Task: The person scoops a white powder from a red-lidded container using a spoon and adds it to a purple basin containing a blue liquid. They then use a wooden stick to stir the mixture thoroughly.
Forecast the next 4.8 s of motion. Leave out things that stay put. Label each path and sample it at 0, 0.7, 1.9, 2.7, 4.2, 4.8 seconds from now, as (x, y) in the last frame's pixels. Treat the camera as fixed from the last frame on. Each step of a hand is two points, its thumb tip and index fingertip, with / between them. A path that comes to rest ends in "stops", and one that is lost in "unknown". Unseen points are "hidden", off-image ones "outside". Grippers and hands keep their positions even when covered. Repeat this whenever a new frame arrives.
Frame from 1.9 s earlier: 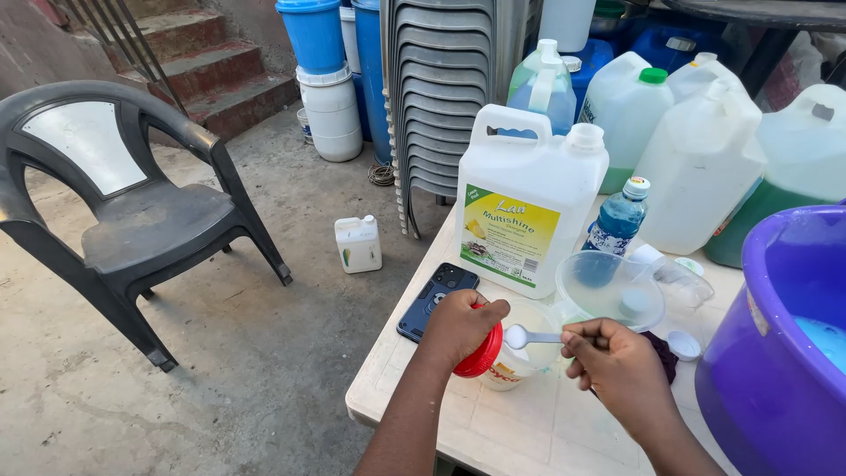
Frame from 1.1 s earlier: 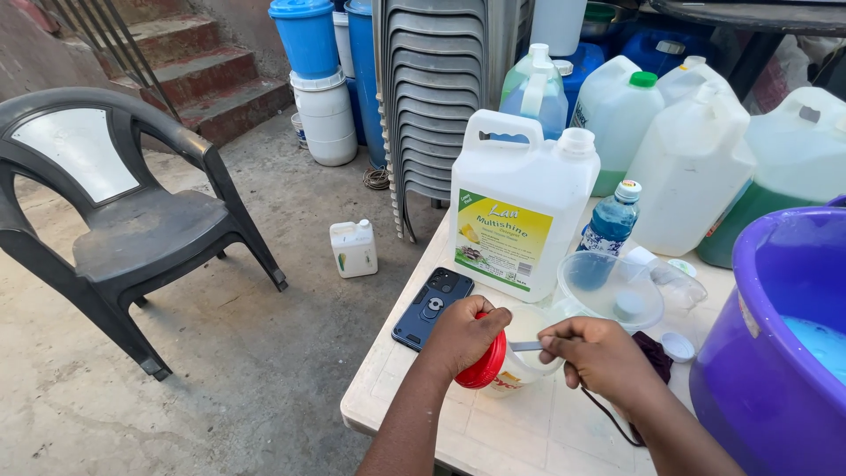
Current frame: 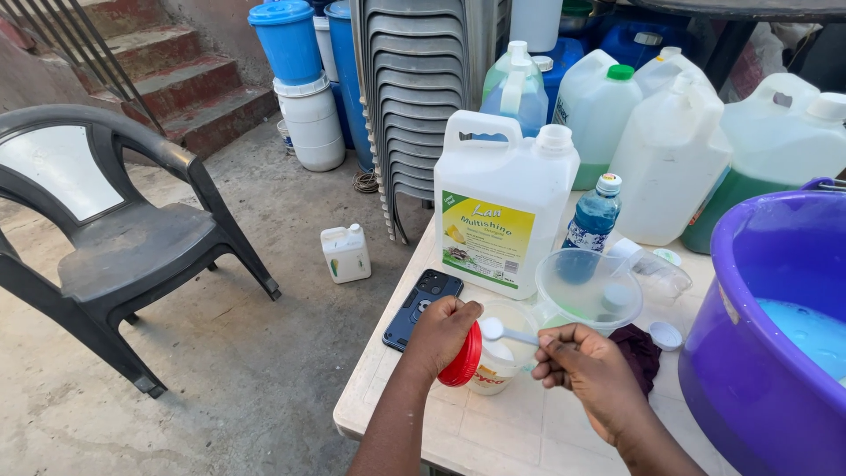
small white plastic spoon: (510, 335) (509, 343) (501, 336) (501, 319) (499, 312) (498, 327)
red container lid: (463, 356) (464, 354) (454, 348) (457, 342) stops
left hand: (480, 310)/(474, 318) (481, 309)/(474, 313) (470, 305)/(460, 299) (472, 299)/(459, 297) (468, 299)/(459, 300) (465, 299)/(458, 302)
right hand: (545, 337)/(539, 340) (544, 348)/(537, 351) (538, 339)/(532, 343) (536, 317)/(533, 319) (534, 310)/(529, 313) (528, 326)/(524, 327)

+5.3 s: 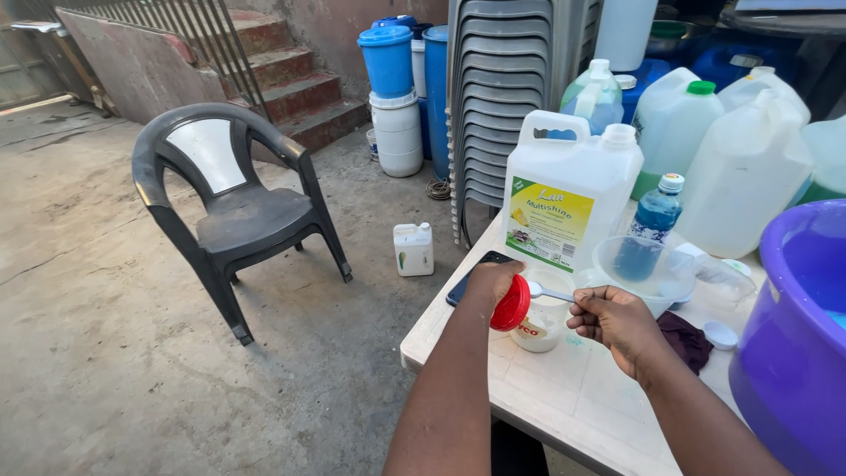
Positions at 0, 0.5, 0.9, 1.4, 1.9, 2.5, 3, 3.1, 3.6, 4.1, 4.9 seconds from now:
small white plastic spoon: (549, 294) (551, 291) (556, 284) (575, 273) (567, 286) (555, 292) (579, 260) (591, 249) (735, 181) outside (836, 214)
red container lid: (512, 303) (511, 305) (503, 308) (504, 304) (497, 301) (495, 293) (525, 276) (531, 280) (560, 292) (568, 290) (565, 298)
left hand: (521, 268)/(515, 274) (521, 270)/(516, 275) (513, 269)/(510, 281) (517, 262)/(507, 270) (503, 266)/(497, 272) (492, 263)/(495, 269) (525, 247)/(504, 254) (535, 252)/(513, 254) (564, 268)/(524, 257) (560, 272)/(535, 269) (565, 273)/(545, 276)
right hand: (579, 295)/(574, 298) (583, 292)/(579, 295) (589, 290)/(586, 292) (614, 282)/(611, 282) (603, 294)/(598, 294) (587, 296)/(581, 298) (615, 266)/(608, 268) (628, 254)/(624, 255) (802, 188)/(796, 187) outside outside

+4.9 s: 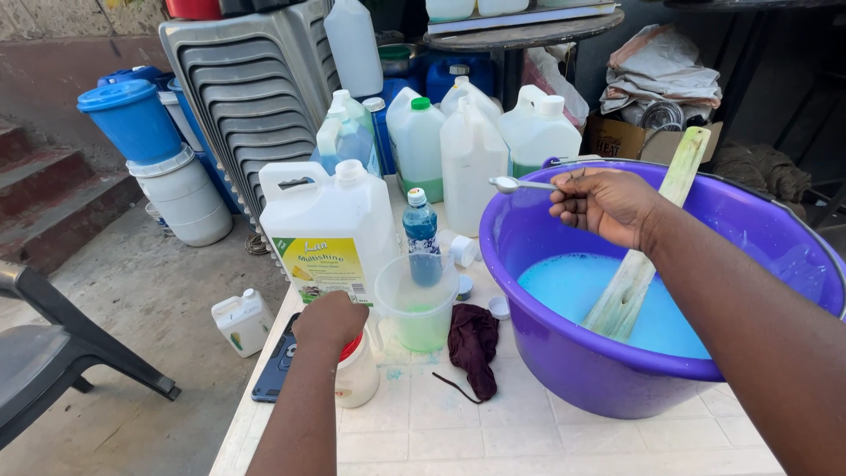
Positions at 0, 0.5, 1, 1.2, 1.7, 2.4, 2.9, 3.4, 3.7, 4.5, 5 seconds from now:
small white plastic spoon: (522, 184) (535, 174) (557, 170) (560, 179) (572, 177) (585, 186) (587, 176) (594, 175) (593, 175) (594, 175) (600, 172)
left hand: (362, 305)/(350, 313) (385, 314)/(365, 315) (374, 329)/(360, 328) (375, 319)/(361, 323) (342, 291)/(342, 285) (516, 184)/(514, 167) (550, 186)/(518, 148) (544, 210)/(548, 173) (559, 182)/(554, 183) (550, 174)/(552, 184) (576, 187)/(559, 171)
right hand: (559, 182)/(554, 182) (572, 174)/(567, 174) (596, 164)/(587, 168) (597, 174)/(593, 175) (610, 172)/(603, 175) (621, 181)/(616, 182) (624, 169)/(620, 174) (635, 170)/(627, 173) (631, 169)/(627, 170) (631, 169)/(626, 170) (638, 166)/(631, 166)

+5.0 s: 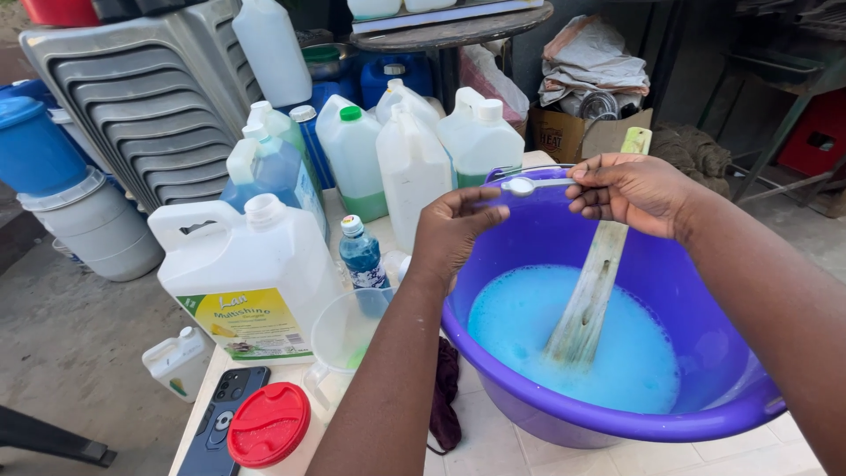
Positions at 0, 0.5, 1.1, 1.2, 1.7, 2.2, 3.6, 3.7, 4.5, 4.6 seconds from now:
small white plastic spoon: (539, 184) (533, 201) (524, 208) (527, 207) (533, 224) (532, 220) (538, 227) stops
left hand: (514, 210)/(496, 191) (496, 195)/(506, 222) (493, 196)/(494, 226) (493, 203)/(501, 225) (500, 214)/(506, 233) (500, 210)/(506, 230) (503, 213)/(510, 235) stops
right hand: (576, 176)/(570, 175) (573, 188)/(564, 190) (551, 199)/(548, 203) (542, 180)/(545, 196) (528, 201)/(528, 205) (516, 179)/(503, 208) (518, 175)/(512, 222) stops

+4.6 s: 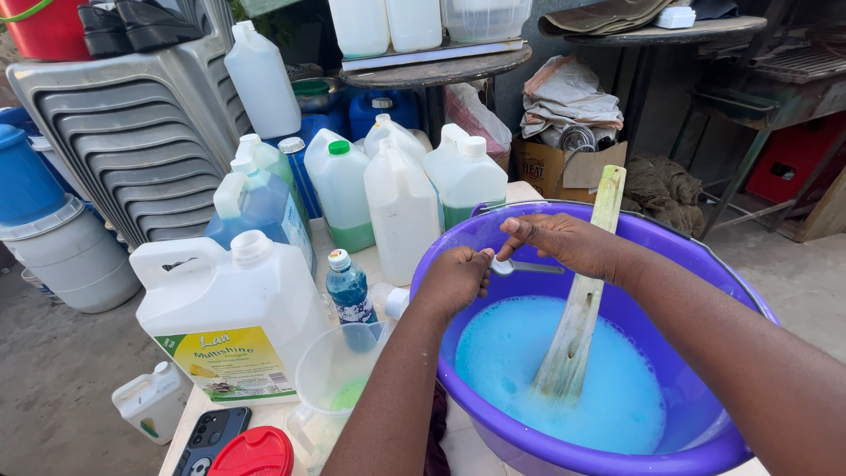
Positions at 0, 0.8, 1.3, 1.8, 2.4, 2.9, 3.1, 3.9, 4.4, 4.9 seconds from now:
small white plastic spoon: (521, 266) (521, 266) (521, 265) (520, 260) (515, 248) (516, 250) (516, 250) (509, 238) stops
wooden stirring stick: (583, 288) (583, 288) (583, 288) (583, 288) (557, 254) (611, 204) (596, 206) (580, 224) (607, 190) (610, 209)
left hand: (488, 252)/(494, 274) (489, 253)/(494, 273) (490, 251)/(494, 273) (485, 249)/(492, 271) (479, 242)/(485, 264) (481, 241)/(486, 265) (480, 241)/(486, 264) (471, 235)/(480, 255) stops
right hand: (500, 217)/(496, 259) (514, 202)/(507, 250) (507, 209)/(506, 259) (595, 240)/(619, 238) (546, 237)/(550, 226) (579, 195)/(579, 202) (567, 192)/(562, 200) (550, 187)/(550, 230) (562, 185)/(570, 214) (573, 189)/(584, 214)

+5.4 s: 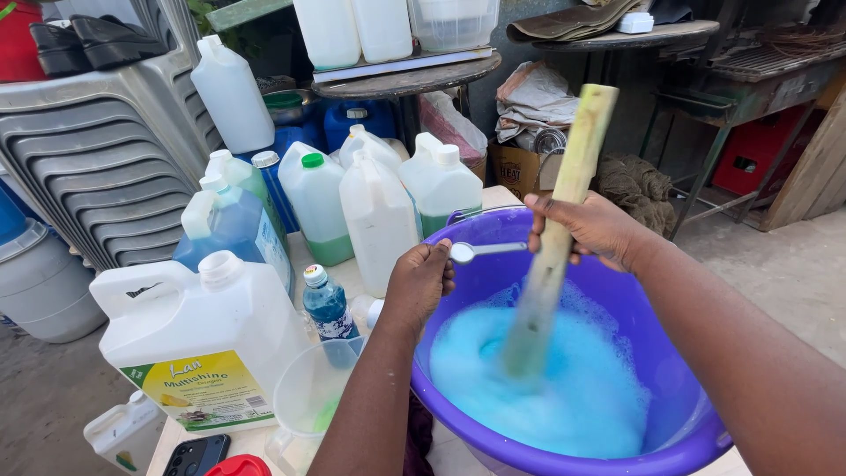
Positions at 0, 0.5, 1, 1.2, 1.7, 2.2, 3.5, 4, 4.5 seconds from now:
wooden stirring stick: (558, 230) (562, 203) (557, 198) (560, 235) (578, 186) (556, 216) (645, 208) (583, 237) (650, 198)
right hand: (525, 200)/(534, 231) (525, 186)/(531, 219) (513, 209)/(525, 215) (517, 227)/(541, 245) (531, 192)/(547, 209) (518, 189)/(536, 216) (662, 145)/(638, 194) (575, 178)/(569, 226) (658, 145)/(631, 196)

